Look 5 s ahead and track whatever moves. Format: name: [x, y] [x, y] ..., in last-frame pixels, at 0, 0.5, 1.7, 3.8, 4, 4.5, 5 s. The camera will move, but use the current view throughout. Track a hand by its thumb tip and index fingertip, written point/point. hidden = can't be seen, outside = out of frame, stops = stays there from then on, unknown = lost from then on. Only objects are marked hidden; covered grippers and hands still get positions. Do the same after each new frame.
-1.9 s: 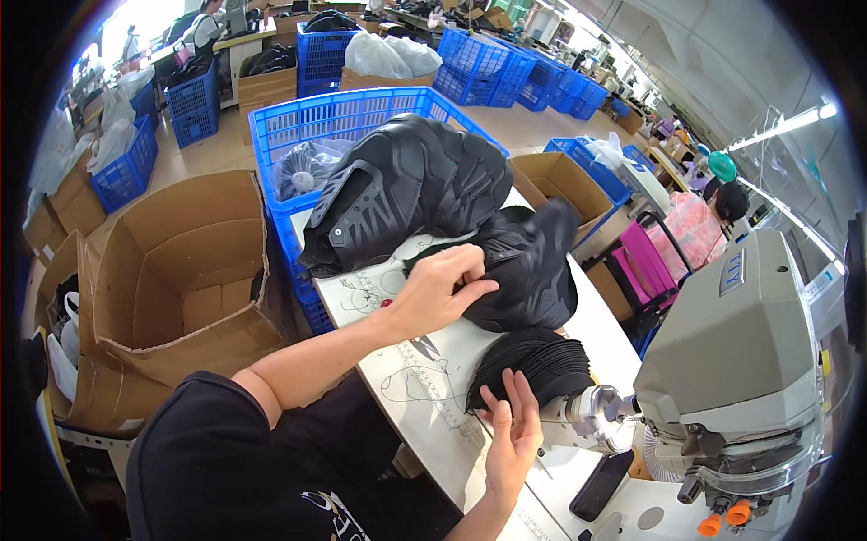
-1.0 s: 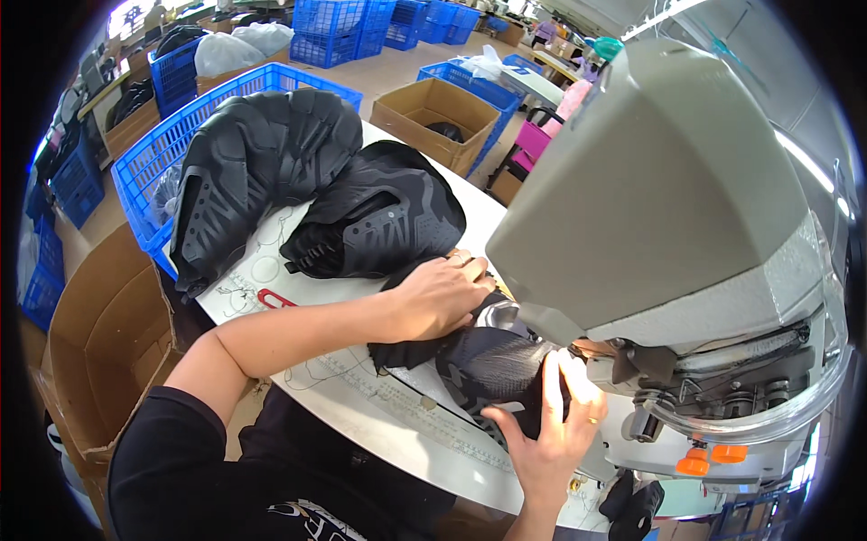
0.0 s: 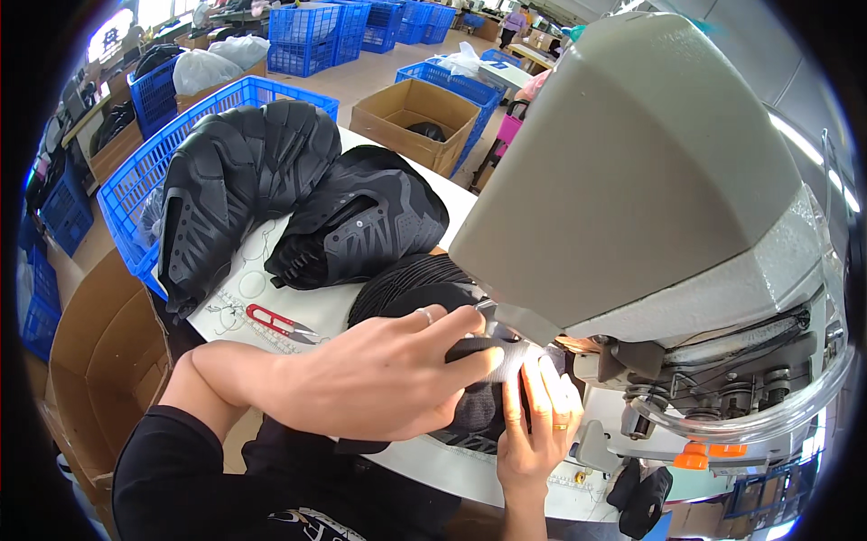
black patterned shoe upper: [482, 399] [492, 398] [489, 398] [491, 393] [496, 396] [508, 394] [520, 396]
black fabric lining piece: [366, 444] [372, 438] [382, 428] [440, 377] [435, 386] [455, 397] [492, 417]
left hand: [437, 387]/[484, 358] [452, 388]/[477, 355] [456, 389]/[479, 354] [443, 338]/[484, 328] [446, 358]/[480, 349] [457, 365]/[484, 351] [473, 371]/[487, 361]
right hand: [515, 399]/[513, 375] [520, 400]/[525, 369] [515, 395]/[518, 369] [521, 395]/[522, 373] [525, 393]/[523, 372] [547, 403]/[535, 379] [557, 390]/[543, 371]

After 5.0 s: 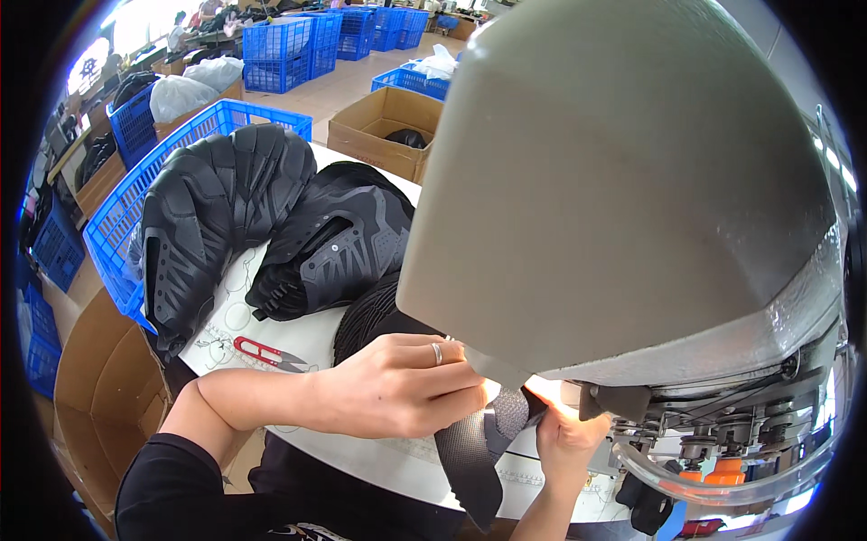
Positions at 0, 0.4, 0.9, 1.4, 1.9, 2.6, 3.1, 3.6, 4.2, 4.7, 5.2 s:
black patterned shoe upper: [509, 414] [515, 408] [492, 436] [530, 390] [530, 386] [532, 388] [519, 430] [533, 390] [540, 398] [529, 408] [518, 441]
black fabric lining piece: [467, 453] [476, 457] [523, 406] [497, 439] [496, 445] [513, 445] [527, 397] [519, 443] [517, 435] [530, 430] [529, 430]
left hand: [456, 396]/[468, 386] [459, 398]/[476, 389] [466, 382]/[485, 364] [460, 394]/[476, 382] [461, 398]/[475, 389] [470, 401]/[480, 392] [469, 387]/[481, 376] [473, 405]/[476, 400] [474, 393]/[480, 388] [467, 396]/[483, 384] [468, 398]/[480, 386]
right hand: [551, 401]/[535, 384] [547, 402]/[544, 384] [502, 433]/[494, 413] [493, 437]/[508, 428] [496, 443]/[501, 429] [509, 435]/[521, 423] [533, 434]/[523, 417] [517, 433]/[525, 417] [511, 442]/[522, 416] [526, 432]/[526, 416] [523, 428]/[528, 416]

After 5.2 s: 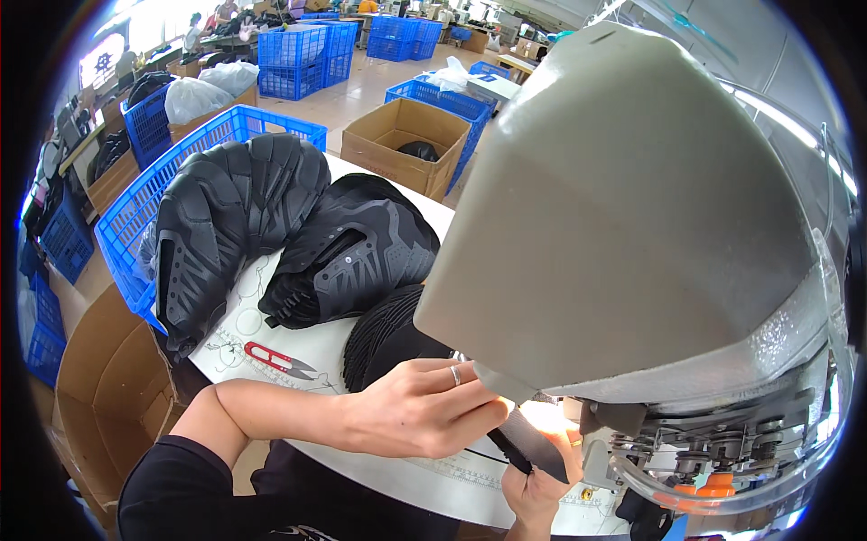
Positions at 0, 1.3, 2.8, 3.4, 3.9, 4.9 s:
black patterned shoe upper: [522, 453] [506, 451] [505, 446] [540, 404] [532, 416] [530, 418]
black fabric lining piece: [532, 442] [518, 436] [516, 427] [505, 430] [493, 437] [495, 440]
left hand: [475, 410]/[487, 399] [468, 410]/[497, 393] [464, 408]/[506, 382] [454, 412]/[489, 389] [469, 404]/[479, 398] [477, 410]/[480, 402]
right hand: [527, 440]/[532, 429] [517, 440]/[519, 427] [514, 439]/[503, 419] [510, 444]/[505, 433] unknown

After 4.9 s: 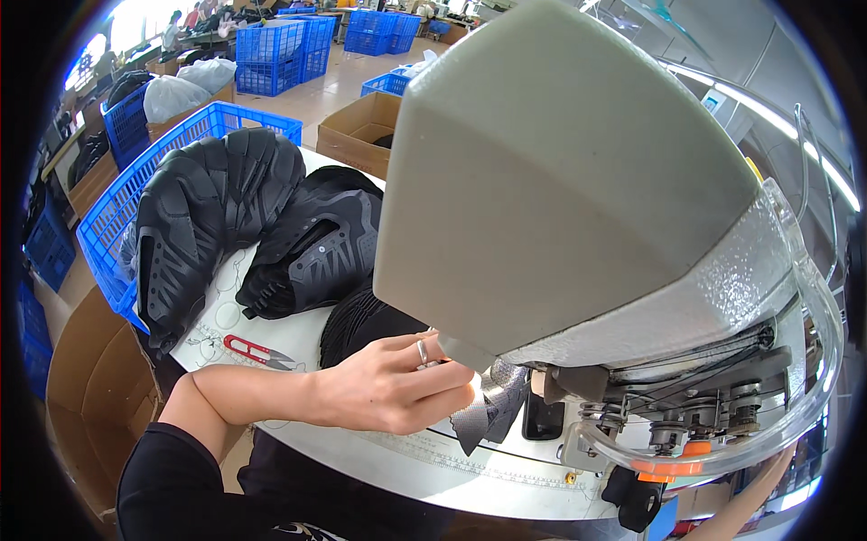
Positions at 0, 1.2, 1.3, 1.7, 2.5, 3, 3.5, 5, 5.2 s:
black patterned shoe upper: [504, 399] [502, 397] [503, 396] [503, 395] [499, 392] [516, 385] [515, 390] stops
black fabric lining piece: [470, 422] [468, 420] [468, 420] [467, 419] [459, 415] [479, 412] [486, 414] stops
left hand: [451, 393]/[453, 384] [439, 385]/[453, 382] [438, 385]/[452, 382] [436, 385]/[451, 381] [433, 396]/[444, 379] [435, 383]/[450, 370] [442, 387]/[456, 377] stops

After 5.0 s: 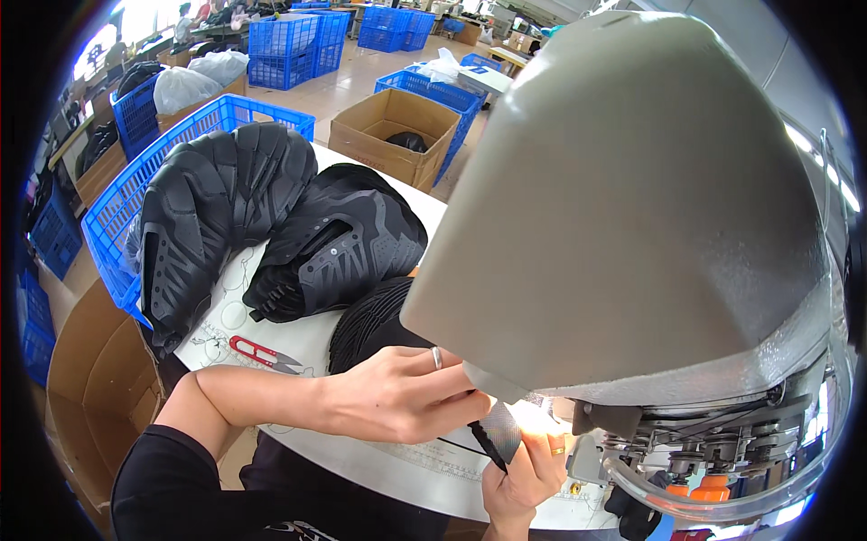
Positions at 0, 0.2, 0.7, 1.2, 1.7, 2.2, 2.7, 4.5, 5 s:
black fabric lining piece: [500, 431] [501, 431] [502, 429] [501, 430] [498, 426] [496, 423] [494, 422] [493, 413] [492, 412]
right hand: [506, 444]/[505, 431] [508, 444]/[507, 430] [510, 440]/[512, 430] [505, 445]/[504, 431] [510, 444]/[509, 436] [506, 444]/[503, 438] [505, 435]/[501, 430] [513, 436]/[505, 418] [492, 431]/[489, 417]

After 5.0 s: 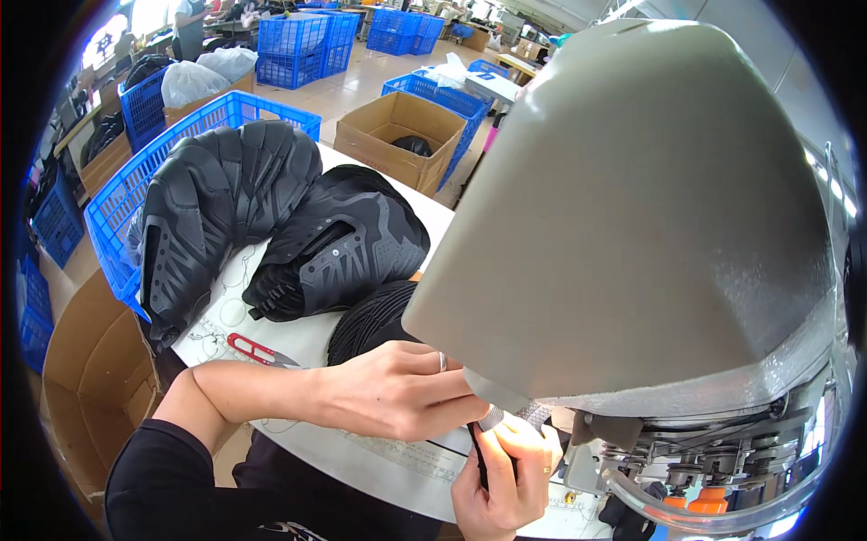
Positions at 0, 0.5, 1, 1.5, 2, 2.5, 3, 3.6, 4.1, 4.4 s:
black fabric lining piece: [489, 419] [487, 416] [484, 410] [474, 414] [477, 411] [461, 434] [464, 419] [475, 413] [499, 420] [504, 421]
left hand: [448, 408]/[474, 393] [453, 408]/[475, 390] [453, 405]/[475, 392] [441, 399]/[468, 388] [441, 406]/[471, 393] [433, 394]/[464, 383] [431, 395]/[465, 387] [448, 387]/[468, 374] [446, 392]/[479, 375] [433, 366]/[446, 350]
right hand: [489, 438]/[487, 424] [480, 440]/[475, 429] [473, 442]/[470, 421] [474, 443]/[469, 420] [470, 446]/[469, 421] [463, 447]/[475, 420] [454, 429]/[469, 423] [468, 425]/[478, 414] [510, 423]/[509, 415] [511, 425]/[515, 419]

